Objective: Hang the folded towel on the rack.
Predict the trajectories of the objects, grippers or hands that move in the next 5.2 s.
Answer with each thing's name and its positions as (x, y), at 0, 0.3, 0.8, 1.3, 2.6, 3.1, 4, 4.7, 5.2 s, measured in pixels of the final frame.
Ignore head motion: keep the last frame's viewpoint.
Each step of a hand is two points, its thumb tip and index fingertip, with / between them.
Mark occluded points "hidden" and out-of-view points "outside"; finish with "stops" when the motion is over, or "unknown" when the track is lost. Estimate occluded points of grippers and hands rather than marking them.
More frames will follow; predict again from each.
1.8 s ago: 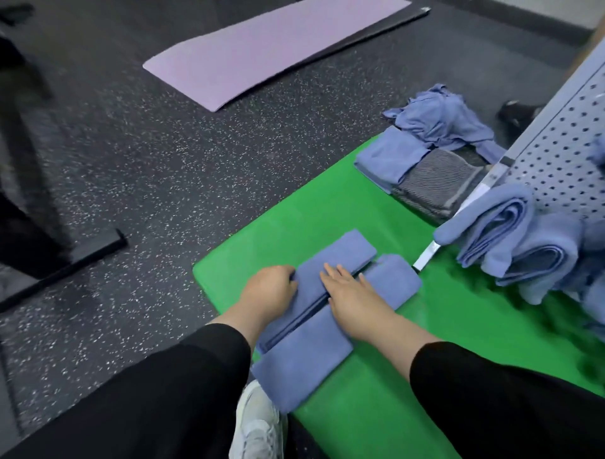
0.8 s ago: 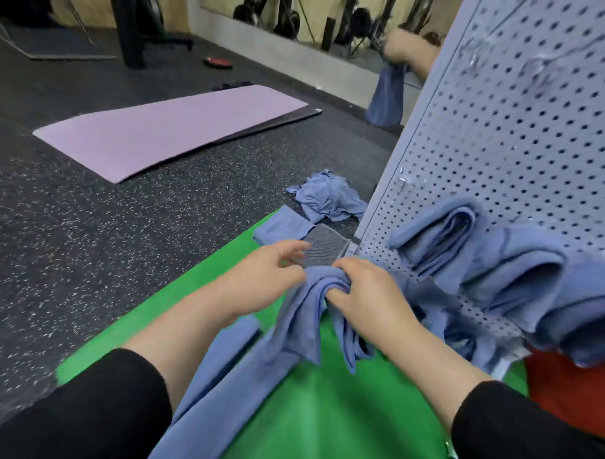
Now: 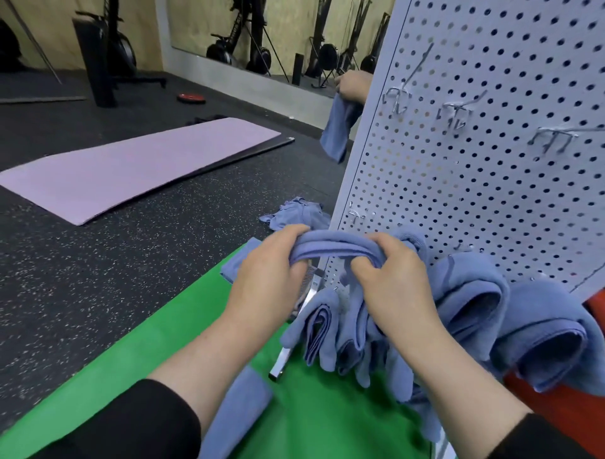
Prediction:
folded blue towel: (336, 246) (356, 191) (341, 227) (330, 239) stops
folded blue towel: hidden hidden hidden (161, 418) outside outside outside outside outside
left hand: (296, 258)/(308, 227) (324, 190)/(337, 169) (307, 257)/(310, 229) (145, 418)/(144, 413) (293, 374)/(297, 364) (454, 442)/(455, 374) outside outside outside
right hand: (361, 256)/(351, 254) (385, 215)/(393, 183) (341, 251)/(362, 218) (208, 437)/(205, 404) (307, 423)/(316, 334) (453, 379)/(473, 381) outside outside outside

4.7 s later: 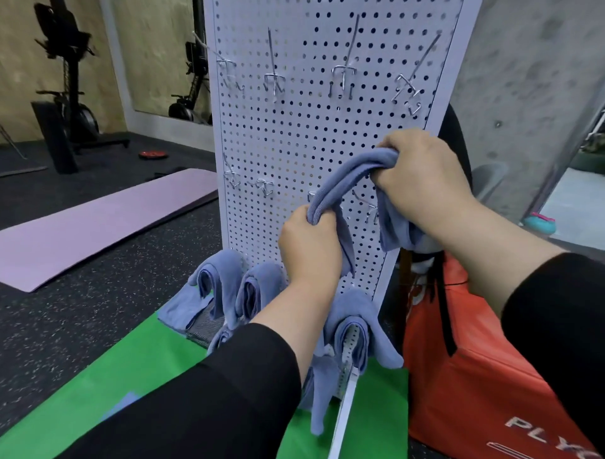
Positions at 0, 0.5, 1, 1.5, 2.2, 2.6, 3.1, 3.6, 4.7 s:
folded blue towel: (354, 175) (362, 210) (356, 229) (328, 240) stops
folded blue towel: hidden hidden hidden hidden outside (97, 455) (79, 442) (188, 373) (277, 171)
left hand: (321, 214)/(323, 228) (343, 228)/(333, 241) (338, 278)/(345, 235) (209, 334)/(218, 317) outside outside (87, 411)/(88, 403) (175, 363)/(182, 327) (252, 195)/(272, 193)
right hand: (379, 166)/(378, 161) (380, 240)/(378, 206) (354, 268)/(391, 223) (241, 341)/(238, 319) outside/(120, 446) outside/(108, 443) (116, 443)/(123, 375) (206, 359)/(212, 349) (339, 180)/(349, 150)

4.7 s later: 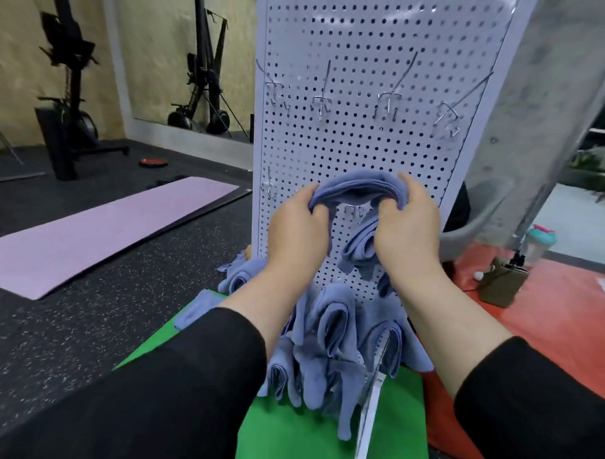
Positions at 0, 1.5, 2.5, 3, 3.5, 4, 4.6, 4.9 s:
folded blue towel: (359, 187) (341, 222) hidden hidden hidden (361, 229) stops
folded blue towel: outside outside outside outside (38, 433) (185, 363) (258, 217) (275, 170)
left hand: (313, 208)/(330, 206) (306, 255)/(310, 224) outside outside (131, 400)/(136, 393) (237, 370)/(226, 318) (243, 236)/(251, 208) (251, 194)/(253, 202)
right hand: (396, 195)/(402, 168) (332, 256)/(354, 214) outside/(136, 455) outside (163, 416)/(166, 372) (236, 343)/(247, 338) (303, 223)/(294, 220) (321, 177)/(312, 179)

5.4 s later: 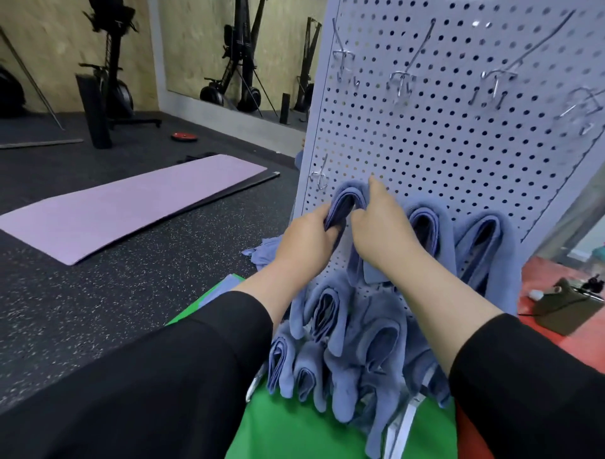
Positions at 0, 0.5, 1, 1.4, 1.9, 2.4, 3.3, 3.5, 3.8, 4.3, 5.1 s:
folded blue towel: (350, 203) (338, 240) stops
folded blue towel: outside outside outside outside outside (239, 395) (315, 142) (324, 105) (325, 124) (311, 175) (309, 186)
left hand: (334, 226)/(336, 230) (177, 365)/(182, 363) outside outside (180, 432)/(182, 426) (247, 414)/(247, 365) (262, 168)/(276, 136) (272, 126)/(282, 112) (280, 136)/(299, 128) (293, 188)/(308, 179) (302, 190)/(310, 164)
right hand: (363, 210)/(363, 185) (238, 352)/(230, 339) outside/(176, 448) outside/(178, 453) (208, 450)/(209, 409) (253, 376)/(260, 378) (365, 152)/(383, 169) (377, 113)/(386, 129) (360, 124)/(369, 132) (298, 183)/(330, 196) (304, 199)/(333, 194)

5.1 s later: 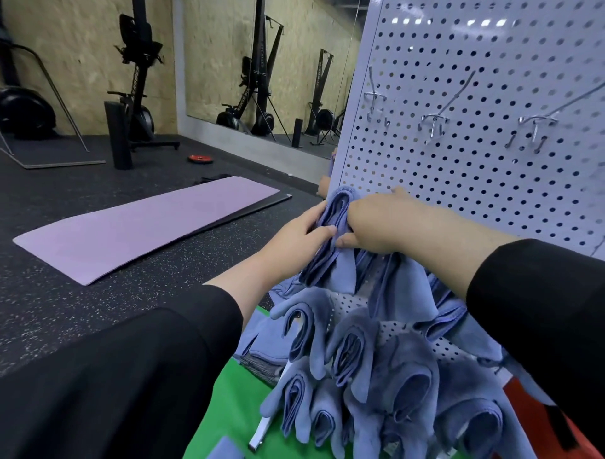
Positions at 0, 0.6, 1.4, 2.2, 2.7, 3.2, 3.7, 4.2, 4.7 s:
folded blue towel: (337, 222) (329, 231) stops
folded blue towel: (225, 450) (225, 450) outside outside (339, 405) (487, 255) outside (573, 148) (556, 183)
left hand: (332, 228)/(340, 200) (260, 261)/(259, 249) outside outside outside/(334, 375) (513, 289)/(541, 222) outside (602, 152)/outside outside/(604, 165)
right hand: (334, 237)/(365, 233) (292, 272)/(294, 278) outside outside/(236, 457) (358, 431)/(390, 445) outside outside outside outside

